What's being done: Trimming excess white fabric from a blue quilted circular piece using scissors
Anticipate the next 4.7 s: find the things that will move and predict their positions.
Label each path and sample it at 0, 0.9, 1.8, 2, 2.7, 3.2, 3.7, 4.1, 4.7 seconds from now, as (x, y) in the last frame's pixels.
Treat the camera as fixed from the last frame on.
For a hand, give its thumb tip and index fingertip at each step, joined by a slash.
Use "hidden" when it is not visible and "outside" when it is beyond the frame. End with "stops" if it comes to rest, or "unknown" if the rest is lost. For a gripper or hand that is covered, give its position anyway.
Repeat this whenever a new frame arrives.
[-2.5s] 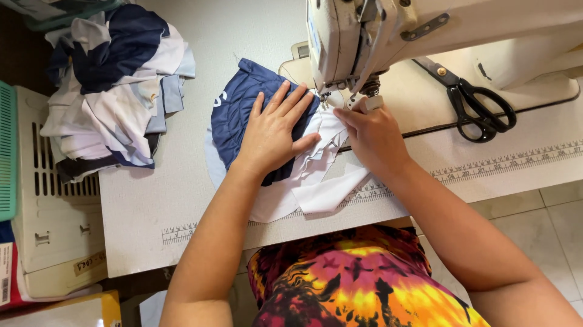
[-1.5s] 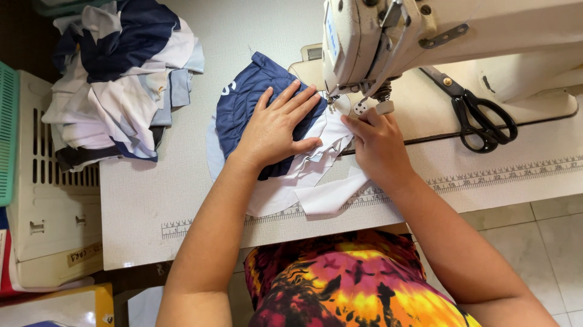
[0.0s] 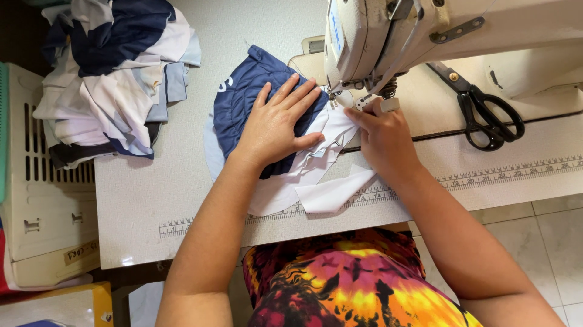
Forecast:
blue and white quilted fabric piece: (273, 127) (276, 129) (276, 122) (278, 125) (282, 125) (283, 126) (279, 121) (274, 112) (275, 113)
left hand: (322, 138)/(321, 90) (329, 140)/(306, 79) (326, 133)/(318, 96) (331, 133)/(317, 95) (315, 124)/(295, 89) (324, 140)/(322, 115) (320, 128)/(314, 103) (314, 120)/(310, 95) (312, 121)/(322, 109)
right hand: (363, 122)/(346, 112) (360, 91)/(361, 86) (371, 83)/(370, 83) (374, 84)/(372, 86) (371, 147)/(354, 134) (371, 140)/(348, 122) (359, 150)/(336, 132) (356, 146)/(329, 126) (376, 144)/(356, 132)

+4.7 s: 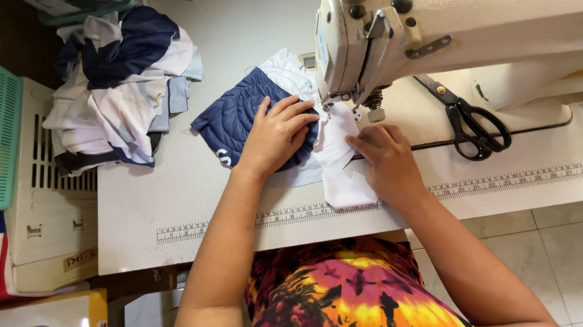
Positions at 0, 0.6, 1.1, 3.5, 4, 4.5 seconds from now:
left hand: (307, 131)/(316, 119) (308, 132)/(311, 110) (319, 148)/(306, 124) (311, 134)/(307, 99) (312, 135)/(308, 100) (304, 145)/(302, 109)
right hand: (368, 152)/(349, 141) (372, 150)/(351, 137) (357, 156)/(337, 143) unknown

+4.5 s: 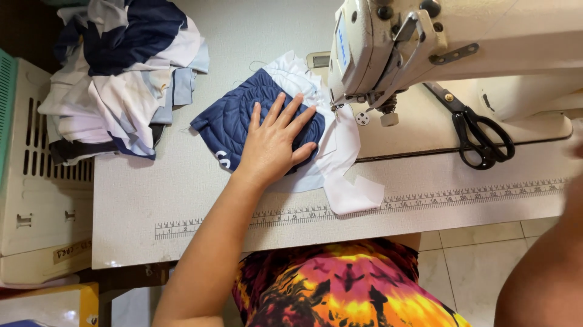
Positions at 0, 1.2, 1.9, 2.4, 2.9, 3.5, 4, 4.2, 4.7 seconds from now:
blue and white quilted fabric piece: (273, 122) (243, 135) (246, 134) (242, 133) (242, 132) (249, 132) (248, 142) (244, 144) (248, 165)
black-handled scissors: (465, 116) (377, 175) (378, 172) (393, 179) (361, 178) (445, 174) (474, 109) (470, 113) (422, 126)
small white fabric scrap: (353, 196) (353, 196) (353, 196) (353, 196) (353, 196) (353, 196) (353, 196) (353, 196) (417, 139)
left hand: (313, 145)/(313, 108) (279, 133)/(284, 123) (277, 135)/(289, 121) (287, 129)/(282, 134) (281, 128)/(275, 136) (307, 143)/(315, 133) (276, 140)/(261, 104) (266, 176)/(247, 136) (232, 184)/(220, 159)
right hand: (568, 164)/(574, 149) (407, 226)/(414, 191) (404, 216)/(408, 189) (419, 231)/(426, 198) (383, 224)/(383, 216) (462, 219)/(469, 199) (480, 142)/(491, 123) (476, 143)/(479, 124) (444, 141)/(430, 141)

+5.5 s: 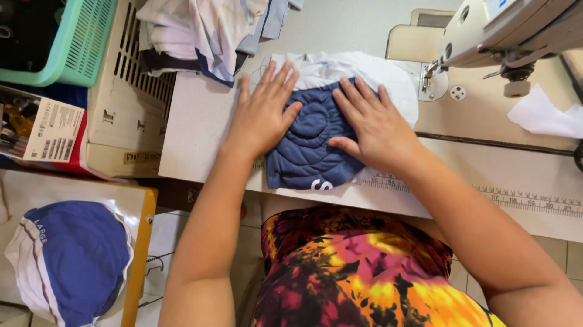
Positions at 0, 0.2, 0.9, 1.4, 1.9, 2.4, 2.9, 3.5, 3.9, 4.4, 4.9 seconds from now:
blue and white quilted fabric piece: (323, 116) (324, 116) (319, 100) (326, 104) (326, 118) (325, 137) (345, 119) (317, 105) (319, 105) (323, 111) (338, 105)
black-handled scissors: (576, 86) (576, 86) (576, 86) (576, 86) (576, 86) (576, 86) (576, 86) outside (540, 258) (462, 255) (440, 231)
left hand: (301, 104)/(297, 71) (297, 102)/(292, 64) (284, 162)/(296, 140) (259, 135)/(258, 117) (358, 168)/(361, 118) (311, 94)/(303, 70) (367, 178)/(376, 137) (353, 178)/(347, 149) (346, 154)/(344, 153) (334, 198)/(352, 180) (348, 166)/(351, 160)
right hand: (329, 143)/(334, 91) (336, 133)/(339, 89) (333, 198)/(325, 175) (362, 185)/(360, 180) (360, 189)/(363, 155) (423, 134)/(423, 119) outside (581, 217)/outside outside/(501, 298) (488, 299)/(427, 258) (467, 271)/(416, 262)

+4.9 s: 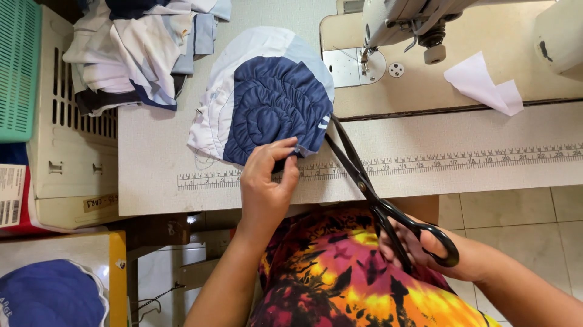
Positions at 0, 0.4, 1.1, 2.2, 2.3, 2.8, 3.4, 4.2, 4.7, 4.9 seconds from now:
blue and white quilted fabric piece: (266, 102) (272, 108) (276, 113) (272, 124) (271, 124) (274, 131) (269, 136) (269, 128) (275, 134) (281, 137)
black-handled scissors: (376, 203) (362, 189) (368, 198) (364, 198) (361, 196) (359, 188) (363, 200) (349, 185) (356, 197) (355, 188)
left hand: (292, 159)/(294, 154) (316, 182)/(315, 178) (312, 190)/(312, 187) (293, 203)/(295, 201) (291, 204)/(294, 201) (285, 209)/(288, 208) (290, 211)/(279, 188) (308, 174)/(313, 152) (306, 184)/(314, 166) (309, 190)/(319, 172)
right hand: (427, 237)/(386, 239) (396, 219)/(365, 225) (390, 230)/(376, 234) (389, 228)/(371, 235) (386, 226)/(370, 233) (374, 217)/(376, 226) (386, 237)/(382, 239) (357, 209)/(360, 222) (371, 230)/(372, 237) (368, 222)/(369, 231)

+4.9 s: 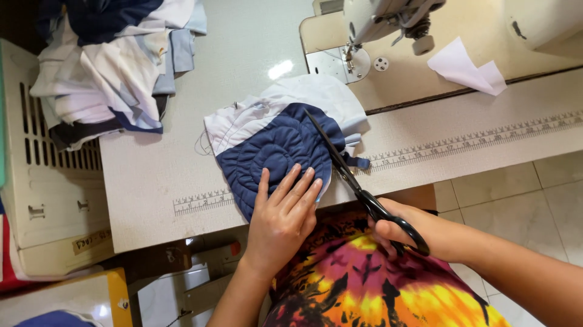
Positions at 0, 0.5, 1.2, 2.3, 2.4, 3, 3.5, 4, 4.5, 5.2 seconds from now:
blue and white quilted fabric piece: (277, 152) (281, 151) (289, 159) (294, 165) (293, 166) (297, 171) (280, 168) (256, 167) (254, 165) (250, 162)
black-handled scissors: (363, 194) (368, 198) (369, 194) (374, 195) (372, 195) (374, 192) (375, 196) (370, 204) (360, 190) (358, 192)
left hand: (314, 202)/(322, 182) (313, 206)/(324, 186) (313, 220)/(327, 202) (312, 230)/(327, 215) (311, 229)/(326, 215) (309, 236)/(325, 222) (284, 231)/(300, 216) (314, 189)/(292, 148) (305, 197)/(293, 156) (294, 205)/(295, 166)
right hand: (379, 226)/(380, 234) (375, 228)/(389, 234) (382, 223)/(390, 229) (376, 225)/(393, 232) (379, 226)/(392, 232) (385, 222)/(379, 226) (381, 224)/(397, 230) (386, 240)/(387, 240) (368, 220)/(383, 225) (368, 224)/(376, 225)

